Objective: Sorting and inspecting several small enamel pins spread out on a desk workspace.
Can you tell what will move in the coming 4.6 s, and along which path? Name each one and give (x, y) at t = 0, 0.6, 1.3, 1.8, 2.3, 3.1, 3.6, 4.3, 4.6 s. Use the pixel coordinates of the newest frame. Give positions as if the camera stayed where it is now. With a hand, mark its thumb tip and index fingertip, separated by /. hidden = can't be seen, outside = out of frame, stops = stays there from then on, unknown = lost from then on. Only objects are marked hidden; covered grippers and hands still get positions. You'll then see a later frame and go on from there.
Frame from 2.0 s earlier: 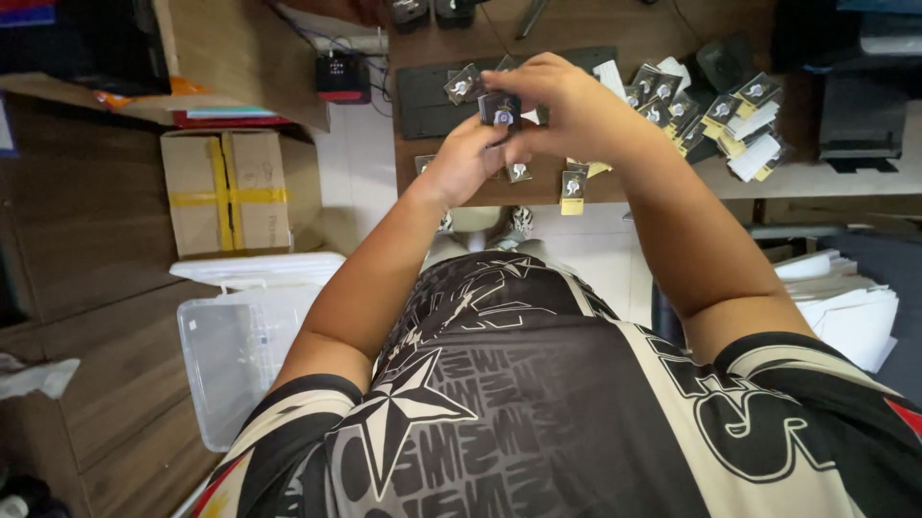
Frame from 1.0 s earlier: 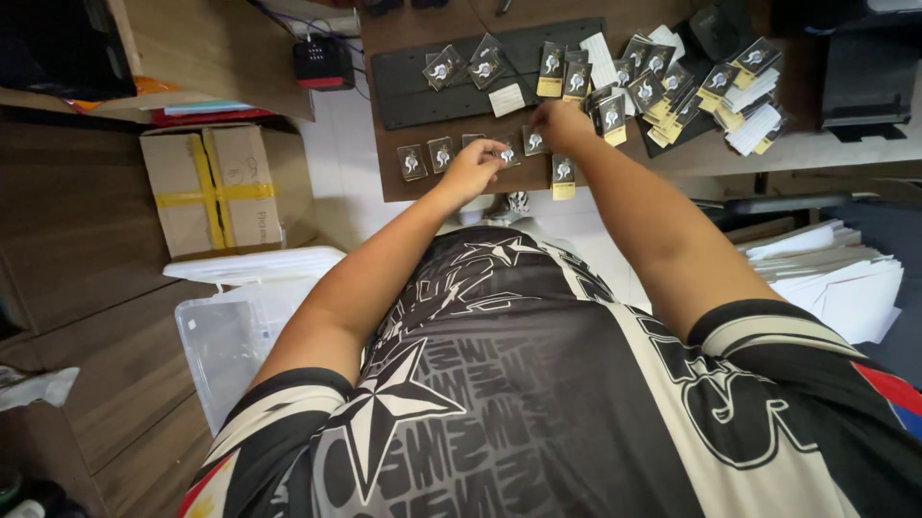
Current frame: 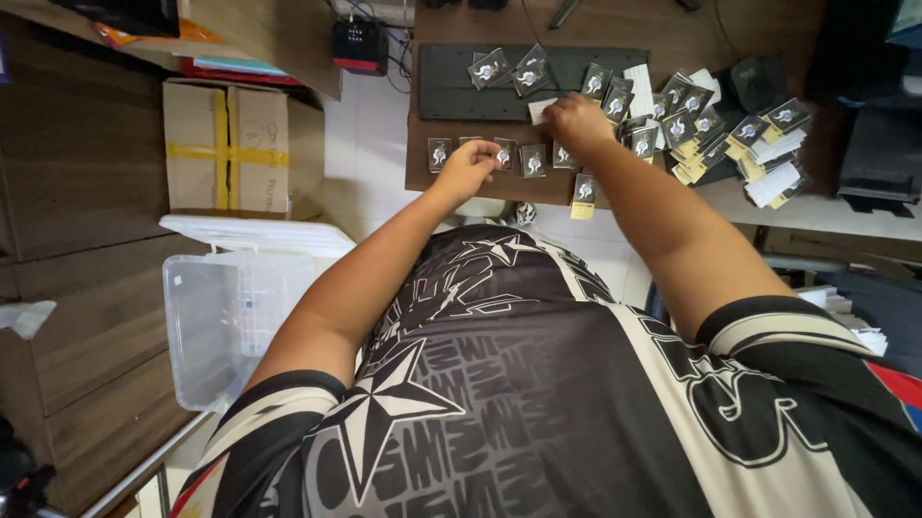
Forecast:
black pin card with white back: (543, 111) (537, 123) (488, 111) (476, 113) (473, 108) (459, 86) (454, 92) stops
enamel pin on black card: (529, 72) (529, 72) (529, 72) (529, 72) (558, 54) (476, 59) (462, 83) (445, 105) (456, 92)
left hand: (490, 162)/(498, 151) (500, 122)/(517, 120) (502, 128)/(517, 118) (486, 141)/(504, 138) (485, 144)/(497, 134) (487, 101)/(494, 82) (487, 97)/(492, 90) (478, 90)/(485, 84) (468, 100)/(478, 72)
right hand: (551, 122)/(551, 114) (551, 112)/(539, 102) (510, 112)/(505, 75) (550, 104)/(571, 105) (548, 108)/(565, 110) (513, 98)/(521, 71) (521, 79)/(523, 51) (505, 85)/(505, 61) (498, 82)/(504, 53)

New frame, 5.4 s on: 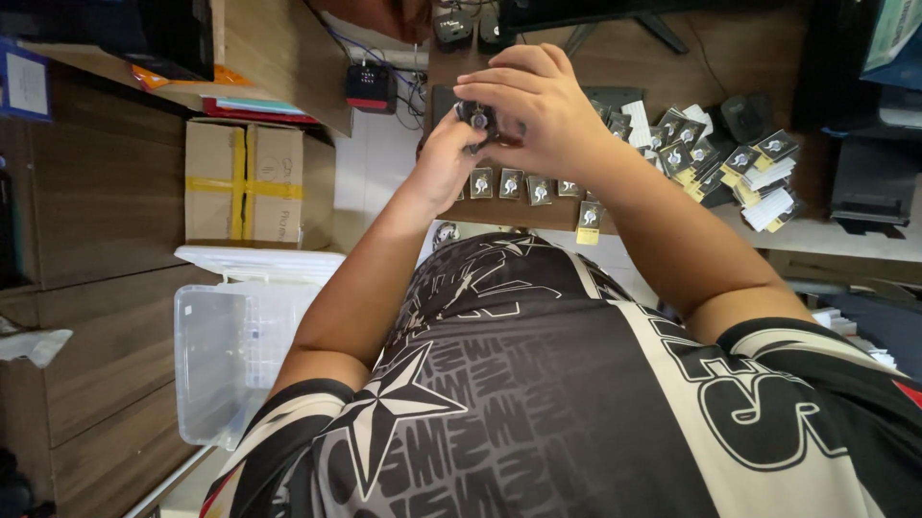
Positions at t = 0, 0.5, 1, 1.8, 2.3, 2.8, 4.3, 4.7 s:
black pin card with white back: (477, 119) (470, 120) (454, 144) (462, 149) (473, 139) (463, 147) (412, 173) (419, 161)
enamel pin on black card: hidden (553, 90) (553, 90) (498, 136) (485, 136) hidden hidden hidden
left hand: (476, 130)/(491, 106) (477, 120)/(494, 111) (462, 146)/(476, 134) (452, 123)/(480, 132) (478, 142)/(492, 132) (483, 142)/(492, 142) (427, 166)/(435, 169) (437, 154)/(445, 159)
right hand: (486, 154)/(463, 92) (523, 87)/(501, 59) (559, 108)/(584, 76) (509, 153)/(511, 116) (496, 161)/(472, 108) (485, 185)/(443, 119) (541, 98)/(547, 98) (534, 86)/(548, 81)

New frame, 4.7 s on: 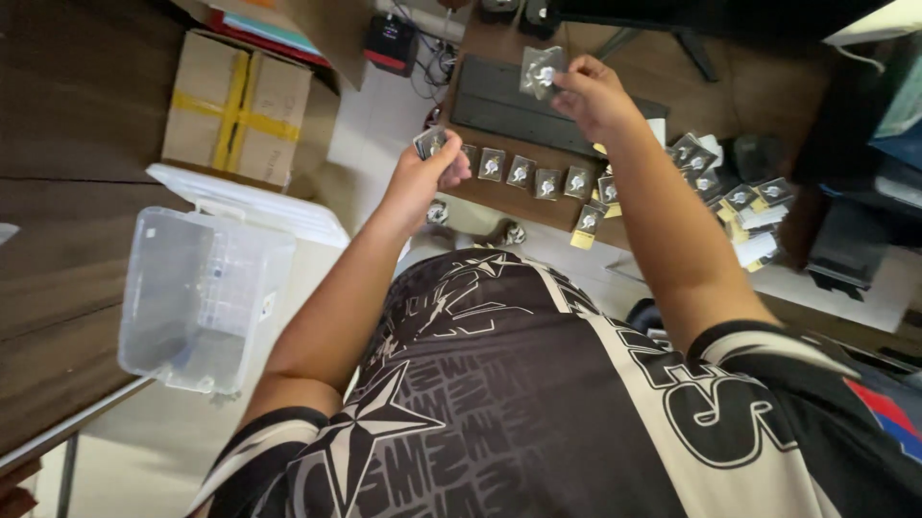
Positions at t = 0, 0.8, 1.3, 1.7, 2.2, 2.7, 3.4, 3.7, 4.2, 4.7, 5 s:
black pin card with white back: (431, 144) (476, 126) (465, 117) (463, 113) (447, 104) (442, 106) (456, 108) (460, 111) (449, 108) (459, 114) (446, 105)
loose bunch of black carded pins: (543, 73) (543, 111) (531, 116) (523, 96) (522, 102) (518, 82) (517, 107) (517, 109) (525, 100) (529, 85) (508, 108)
left hand: (451, 140)/(458, 146) (514, 138)/(500, 141) (511, 132)/(498, 122) (505, 117)/(489, 96) (490, 104)/(486, 87) (487, 106)/(481, 101) (482, 111)/(484, 107) (498, 109)/(497, 104) (486, 108)/(480, 101) (502, 118)/(496, 89) (478, 96)/(478, 76)
right hand: (560, 76)/(576, 72) (572, 109)/(587, 86) (556, 129)/(567, 106) (540, 98)/(533, 82) (537, 99)/(527, 79) (554, 86)/(552, 74) (542, 97)/(535, 77) (533, 101)/(530, 85) (552, 94)/(555, 78) (555, 82)/(571, 68) (527, 111)/(532, 90)

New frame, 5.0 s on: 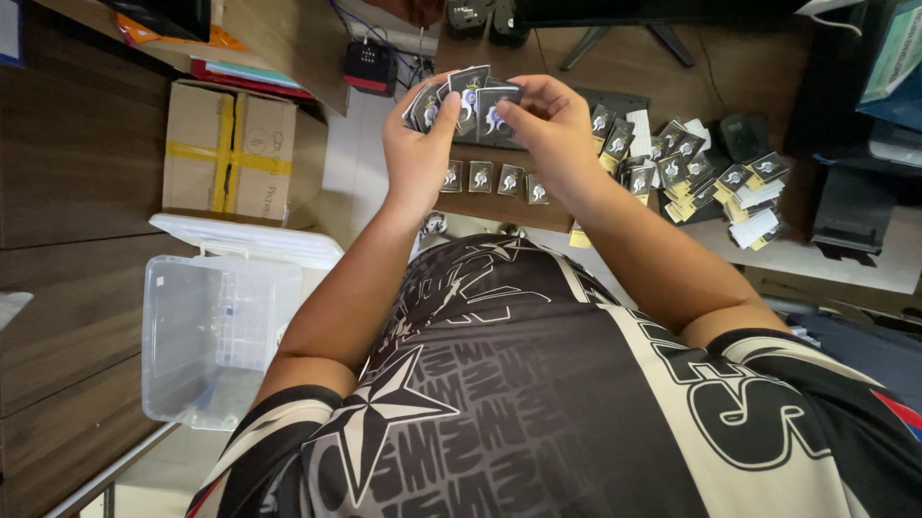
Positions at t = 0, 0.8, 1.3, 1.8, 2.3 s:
black pin card with white back: (425, 109) (451, 123) (452, 127) (441, 142) (459, 142)
loose bunch of black carded pins: (486, 109) (492, 108) (491, 124) (490, 137) (480, 140)
left hand: (455, 97)/(452, 79) (481, 113)/(485, 89) (478, 124)/(482, 99) (472, 140)/(476, 114) (503, 142)/(504, 112)
right hand: (503, 107)/(506, 88) (505, 102)/(500, 80) (495, 157)/(485, 91) (508, 144)/(511, 100) (504, 146)/(498, 130)

